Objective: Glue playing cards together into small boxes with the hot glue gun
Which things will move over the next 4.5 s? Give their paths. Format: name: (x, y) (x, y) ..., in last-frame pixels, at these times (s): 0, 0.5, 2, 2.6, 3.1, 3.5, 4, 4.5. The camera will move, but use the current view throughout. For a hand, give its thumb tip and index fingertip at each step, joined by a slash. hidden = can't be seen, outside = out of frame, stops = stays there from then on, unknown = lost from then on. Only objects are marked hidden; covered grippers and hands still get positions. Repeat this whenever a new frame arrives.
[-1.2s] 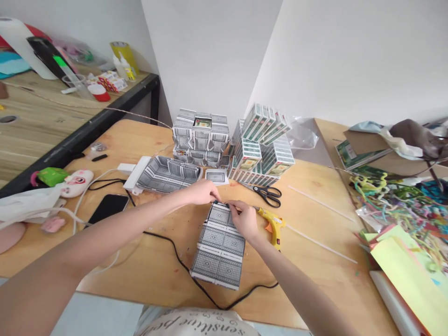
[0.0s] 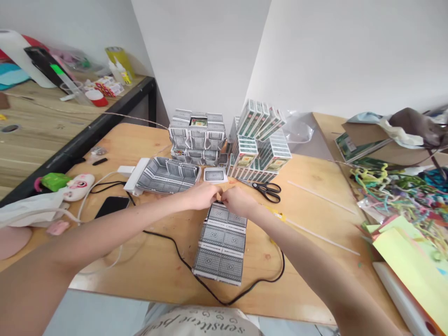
left hand: (213, 199)/(220, 199) (213, 200)/(218, 203) (215, 201)/(214, 207) (216, 203)/(218, 205) unknown
right hand: (227, 201)/(224, 206) (227, 203)/(224, 209) (227, 205)/(224, 209) (225, 206)/(223, 206) (224, 205)/(221, 208) (227, 207)/(218, 207) (229, 209)/(217, 208) (235, 214)/(225, 209)

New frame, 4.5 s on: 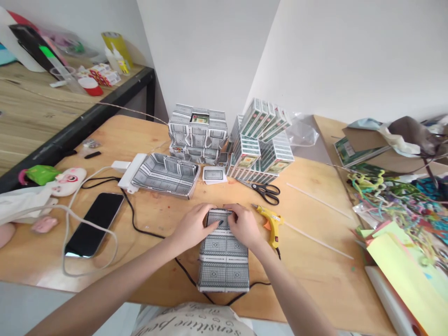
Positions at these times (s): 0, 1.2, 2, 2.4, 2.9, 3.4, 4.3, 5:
gray patterned playing-card box: (224, 250) (226, 225) (225, 223) (228, 221) (226, 195) (229, 203) stops
yellow hot glue gun: (272, 221) (272, 221) (272, 221) (271, 220) (271, 219) (275, 220) (278, 204) (239, 209)
left hand: (217, 222)/(218, 209) (205, 218)/(207, 205) (209, 237)/(224, 206) (209, 236)/(219, 203) (203, 201)/(204, 188) (206, 205)/(207, 201) (208, 209)/(213, 208) (208, 198)/(210, 208)
right hand: (234, 216)/(224, 210) (242, 224)/(254, 191) (233, 243)/(245, 194) (232, 242)/(241, 190) (269, 221)/(277, 224) (274, 224)/(287, 222) (275, 219)/(277, 202) (235, 220)/(250, 199)

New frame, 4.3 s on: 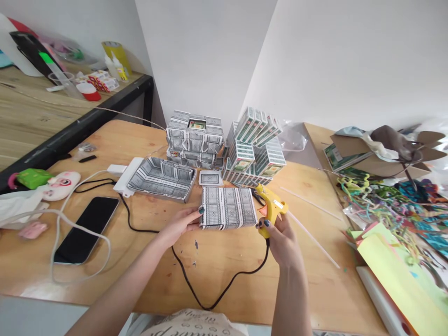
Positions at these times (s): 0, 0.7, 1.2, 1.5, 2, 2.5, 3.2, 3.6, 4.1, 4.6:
yellow hot glue gun: (272, 205) (235, 211) (222, 206) (218, 203) (220, 202) (220, 200) (220, 199) (219, 201) (220, 204) (222, 207)
left hand: (204, 211)/(209, 211) (204, 201)/(206, 211) (201, 203)/(203, 212) (199, 204)/(201, 212) (199, 208)/(199, 210) stops
right hand: (268, 219)/(271, 204) (231, 222)/(245, 201) (232, 215)/(231, 196) (233, 208)/(231, 201) (235, 209)/(234, 204) (235, 208)/(234, 200) (230, 207)/(232, 199) (234, 208)/(232, 197) (236, 211)/(233, 202) (237, 215)/(234, 205)

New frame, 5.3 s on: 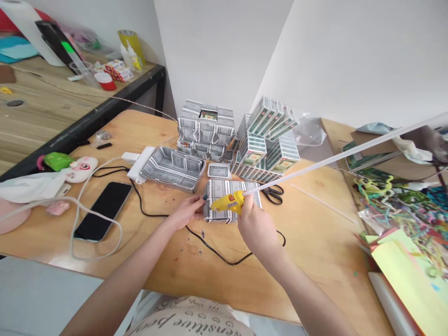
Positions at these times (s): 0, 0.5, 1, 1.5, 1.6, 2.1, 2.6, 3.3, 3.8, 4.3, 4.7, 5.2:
yellow hot glue gun: (230, 203) (229, 206) (229, 208) (229, 210) (229, 210) (237, 213) (275, 207) (268, 205) (273, 206) (285, 221) (283, 221) (284, 224)
left hand: (208, 200)/(208, 202) (208, 200)/(209, 202) (208, 200)/(208, 203) (209, 200)/(208, 202) (209, 200)/(208, 203) (209, 199)/(208, 202) (208, 204)/(209, 200) (210, 205)/(210, 202) (213, 205)/(211, 203) stops
right hand: (246, 212)/(243, 202) (249, 216)/(243, 207) (248, 216)/(243, 207) (252, 221)/(243, 211) (251, 221)/(242, 213) (245, 225)/(250, 205) (264, 213)/(273, 207) (258, 211)/(268, 207) (262, 211)/(273, 205) (276, 223)/(292, 226) (277, 223)/(297, 231) (230, 213)/(253, 198)

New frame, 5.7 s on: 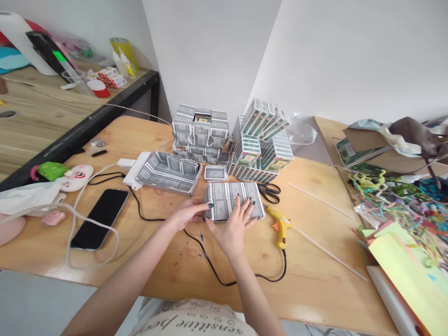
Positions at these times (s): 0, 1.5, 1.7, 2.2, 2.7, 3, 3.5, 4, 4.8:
gray patterned playing-card box: (234, 202) (235, 201) (235, 200) (235, 201) (222, 192) (225, 198) (229, 231) (231, 228) (229, 221)
left hand: (212, 206)/(213, 204) (212, 208)/(214, 204) (212, 208)/(213, 204) (213, 208)/(213, 204) (223, 191)/(225, 184) (227, 191)/(233, 188) (225, 204)/(238, 186) (218, 197)/(229, 189) (215, 190)/(217, 192)
right hand: (212, 218)/(240, 198) (213, 216)/(231, 197) (212, 216)/(231, 198) (212, 216)/(229, 198) (237, 213)/(243, 189) (227, 220)/(251, 194) (240, 205)/(233, 191) (234, 197)/(228, 196) (272, 219)/(268, 214)

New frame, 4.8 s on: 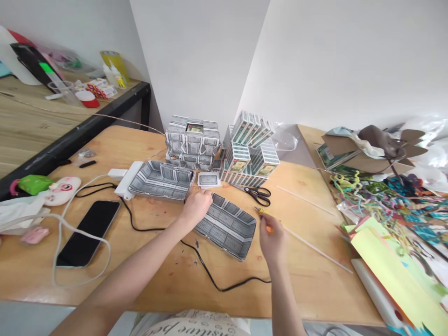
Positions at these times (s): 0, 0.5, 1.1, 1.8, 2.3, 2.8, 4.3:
gray patterned playing-card box: (224, 226) (223, 226) (222, 227) (222, 227) (222, 227) (222, 227) (232, 232)
yellow hot glue gun: (270, 220) (272, 225) (269, 219) (272, 221) (272, 221) (279, 223) (236, 214)
left hand: (209, 197)/(211, 198) (207, 193)/(210, 191) (198, 185)/(196, 183) (178, 158)/(179, 164) (191, 124)/(197, 122) (200, 204)/(205, 189) (211, 222)/(216, 198)
right hand: (264, 221)/(260, 217) (214, 198)/(210, 193) (274, 223)/(278, 226) (267, 225)/(277, 228) (268, 226)/(278, 229) (272, 227)/(274, 229) (233, 219)/(238, 221)

